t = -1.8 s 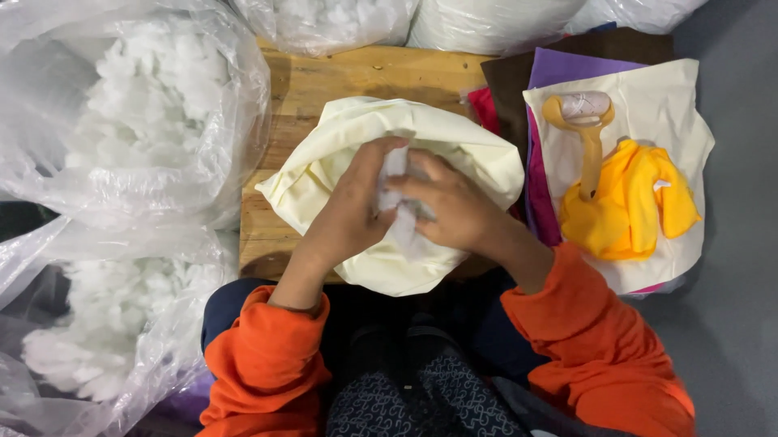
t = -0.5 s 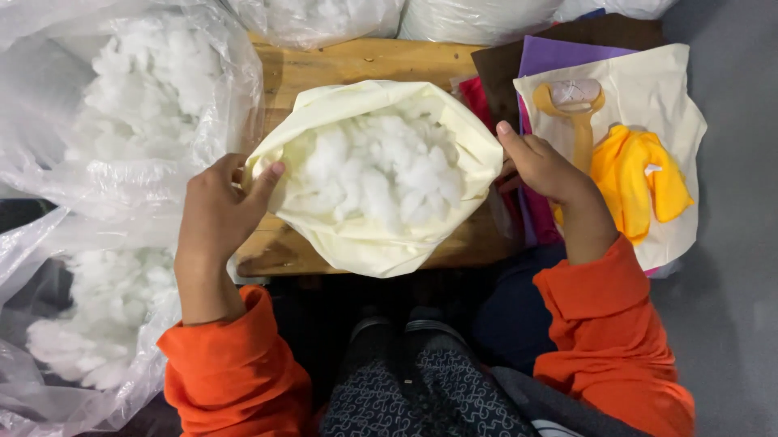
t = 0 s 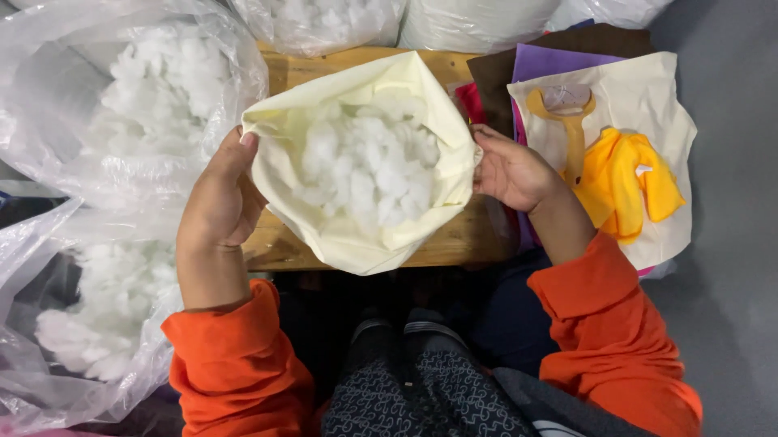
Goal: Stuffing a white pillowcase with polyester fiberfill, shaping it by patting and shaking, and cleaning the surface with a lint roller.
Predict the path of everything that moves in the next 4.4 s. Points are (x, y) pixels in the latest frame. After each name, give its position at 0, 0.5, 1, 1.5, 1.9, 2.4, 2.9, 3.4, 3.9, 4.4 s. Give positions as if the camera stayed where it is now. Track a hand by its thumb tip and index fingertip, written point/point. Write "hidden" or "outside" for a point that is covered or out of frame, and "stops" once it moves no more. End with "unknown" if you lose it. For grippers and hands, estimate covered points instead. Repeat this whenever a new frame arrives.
cream-white pillowcase: (362, 164) (390, 177) (433, 245) (444, 48) (390, 121) (396, 112) (392, 105) (386, 112) (378, 119) (376, 121)
clump of white fiberfill: (368, 164) (398, 174) hidden hidden hidden hidden hidden hidden hidden hidden
left hand: (248, 136)/(269, 138) (212, 166)/(197, 147) (145, 154)/(145, 148) (171, 136)/(187, 133) (350, 220)/(339, 192) (480, 220)/(463, 215) (481, 217)/(464, 203) (473, 217)/(455, 215) (468, 225)/(467, 235) (463, 239)/(461, 241)
right hand: (479, 130)/(458, 135) (582, 147)/(573, 129) (679, 121)/(671, 112) (622, 148)/(634, 137) (483, 224)/(478, 196) (486, 205)/(470, 180) (489, 213)/(470, 173) (484, 217)/(462, 178) (489, 240)/(437, 207) (473, 233)/(469, 232)

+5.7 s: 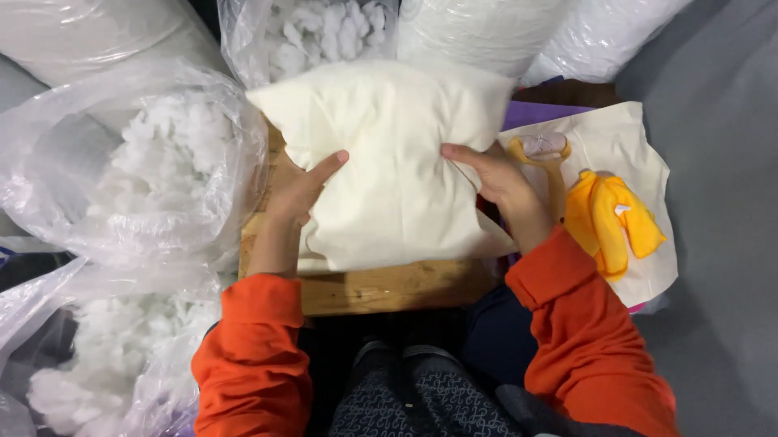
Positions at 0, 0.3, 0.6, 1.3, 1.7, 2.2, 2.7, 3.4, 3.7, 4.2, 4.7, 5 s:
cream-white pillowcase: (389, 168) (405, 146) (399, 154) (405, 165) (395, 198) (395, 194) (378, 192) (370, 196) (369, 189) (368, 195) (369, 195) (359, 187)
left hand: (359, 147)/(320, 143) (358, 168)/(308, 120) (346, 184)/(311, 143) (349, 191)/(287, 129) (367, 177)/(333, 161) (342, 176)/(322, 154) (375, 181)/(358, 140) (354, 196)/(348, 161) (315, 172)/(303, 140) (346, 182)/(327, 147) (362, 202)/(352, 166) (357, 212)/(350, 174)
right hand: (440, 146)/(454, 127) (459, 166)/(466, 142) (462, 172)/(461, 143) (496, 156)/(510, 123) (429, 201)/(433, 165) (462, 176)/(468, 157) (411, 170)/(425, 119) (358, 153)/(362, 124) (310, 167)/(311, 130) (353, 151)/(356, 126) (398, 152)/(407, 125) (373, 195)/(377, 162)

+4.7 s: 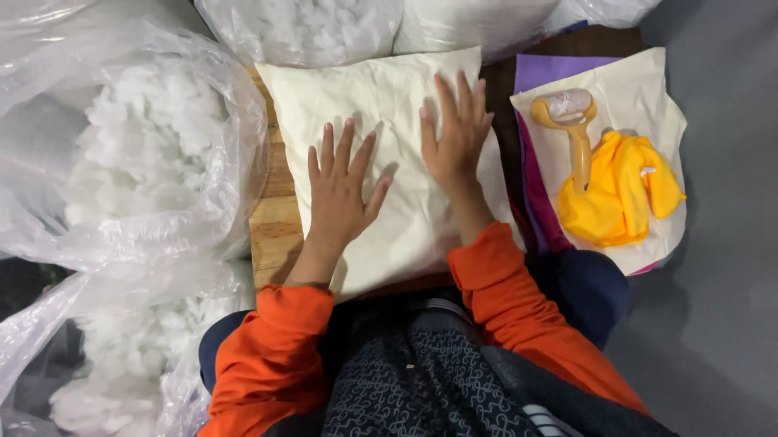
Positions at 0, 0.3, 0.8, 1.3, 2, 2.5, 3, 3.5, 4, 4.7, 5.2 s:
cream-white pillowcase: (389, 168) (384, 162) (399, 159) (391, 163) (382, 171) (411, 180) (390, 197) (398, 185) (392, 188) (399, 185) (402, 177)
left hand: (384, 176)/(369, 136) (388, 193)/(374, 149) (399, 223)/(386, 157) (406, 206)/(387, 165) (318, 135)/(310, 134) (309, 242)/(342, 234) (374, 183)/(362, 144) (338, 151)/(318, 113) (367, 171)/(347, 135) (334, 150)/(324, 111) (426, 224)/(406, 174)
right hand: (417, 115)/(426, 83) (396, 168)/(400, 130) (378, 225)/(375, 183) (417, 207)/(424, 172) (441, 98)/(451, 98) (563, 194)/(538, 180) (374, 165)/(372, 126) (333, 165)/(324, 125) (392, 130)/(398, 96) (349, 240)/(342, 210) (433, 203)/(436, 172)

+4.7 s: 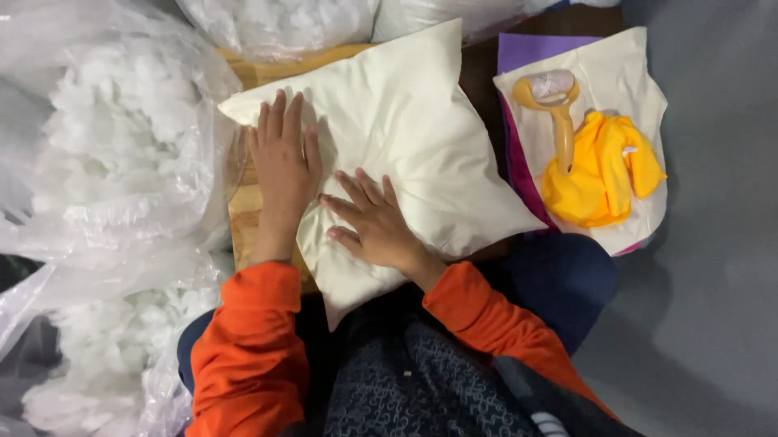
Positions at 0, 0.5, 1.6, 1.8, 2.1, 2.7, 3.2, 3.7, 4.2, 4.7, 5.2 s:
cream-white pillowcase: (383, 168) (386, 160) (387, 175) (387, 175) (389, 180) (385, 171) (385, 173) (379, 163) (357, 179) (371, 172) (365, 171)
lint roller with yellow handle: (556, 109) (556, 109) (556, 109) (560, 108) (561, 107) (312, 134) (312, 140) (315, 117) (380, 219) (312, 184) (369, 238)
left hand: (315, 132)/(304, 92) (411, 208)/(390, 157) (370, 163)/(360, 124) (406, 213)/(396, 168) (419, 231)/(408, 181) (408, 263)/(408, 216) (410, 265)/(408, 219) (396, 275)/(406, 229) (307, 191)/(315, 184) (243, 175)/(243, 173) (269, 178)/(272, 168)
right hand: (332, 224)/(325, 194) (418, 187)/(421, 155) (454, 236)/(441, 197) (548, 137)/(566, 98) (560, 143)/(580, 96) (326, 157)/(319, 132) (330, 162)/(317, 132) (330, 136)/(322, 111) (402, 242)/(387, 212) (329, 209)/(317, 181) (390, 258)/(370, 231)

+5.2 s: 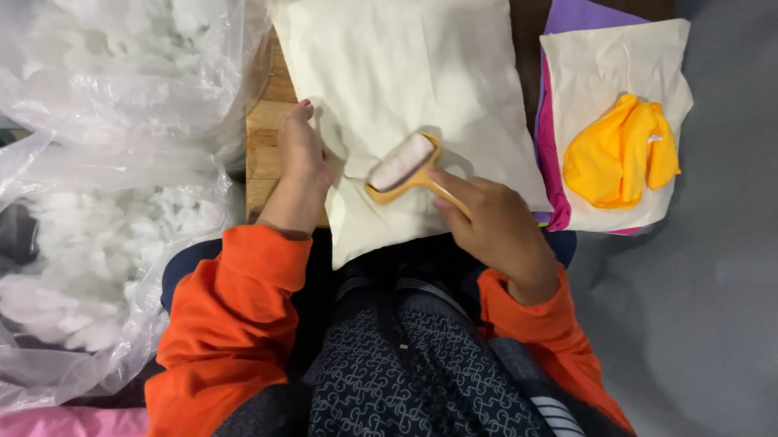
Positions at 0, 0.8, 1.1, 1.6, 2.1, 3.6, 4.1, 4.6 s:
cream-white pillowcase: (407, 115) (413, 121) (413, 107) (420, 107) (417, 115) (416, 119) (419, 120) (424, 114)
lint roller with yellow handle: (416, 177) (487, 164) (423, 35) (480, 175) (489, 99) (520, 22) (561, 214) (452, 81)
left hand: (309, 104)/(309, 98) (406, 142)/(361, 86) (434, 177)/(396, 122) (438, 162)/(391, 115) (454, 228)/(455, 167) (451, 235)/(477, 195) (463, 235)/(480, 191) (439, 213)/(420, 140)
right hand: (435, 200)/(417, 170) (503, 189)/(490, 158) (434, 58)/(429, 29) (487, 202)/(481, 175) (498, 115)/(494, 92) (524, 39)/(522, 20) (580, 227)/(570, 202) (454, 104)/(452, 80)

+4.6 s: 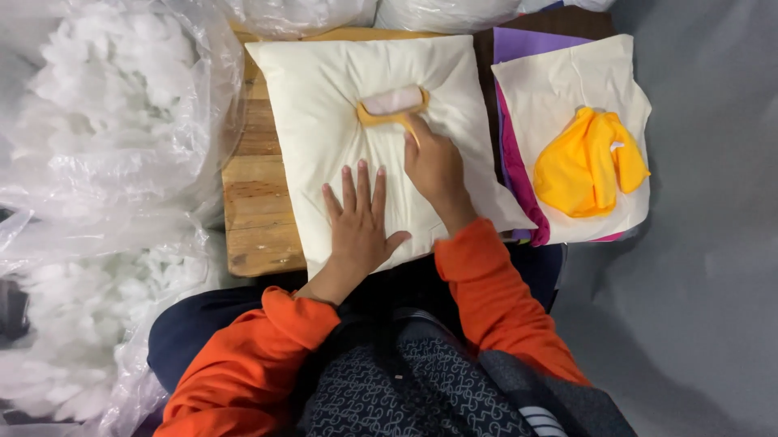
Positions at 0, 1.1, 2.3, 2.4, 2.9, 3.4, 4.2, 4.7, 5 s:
cream-white pillowcase: (383, 148) (385, 145) (394, 153) (396, 151) (465, 219) (387, 147) (382, 148) (377, 151) (375, 152)
lint roller with yellow handle: (400, 117) (384, 204) (494, 196) (514, 178) outside (538, 46) (362, 71) (449, 218) (380, 182)
left hand: (410, 239)/(382, 172) (350, 256)/(319, 171) (326, 248)/(352, 203) (322, 241)/(346, 191) (158, 200)/(3, 232) (394, 195)/(380, 130) (402, 216)/(344, 143) (342, 165)/(314, 142) (287, 174)/(268, 157)
right hand: (409, 136)/(404, 115) (398, 227)/(386, 203) (494, 231)/(506, 215) (499, 222)/(514, 207) (717, 181)/(725, 144) (501, 101)/(513, 102) (373, 95)/(366, 67) (469, 229)/(453, 203) (397, 200)/(384, 179)

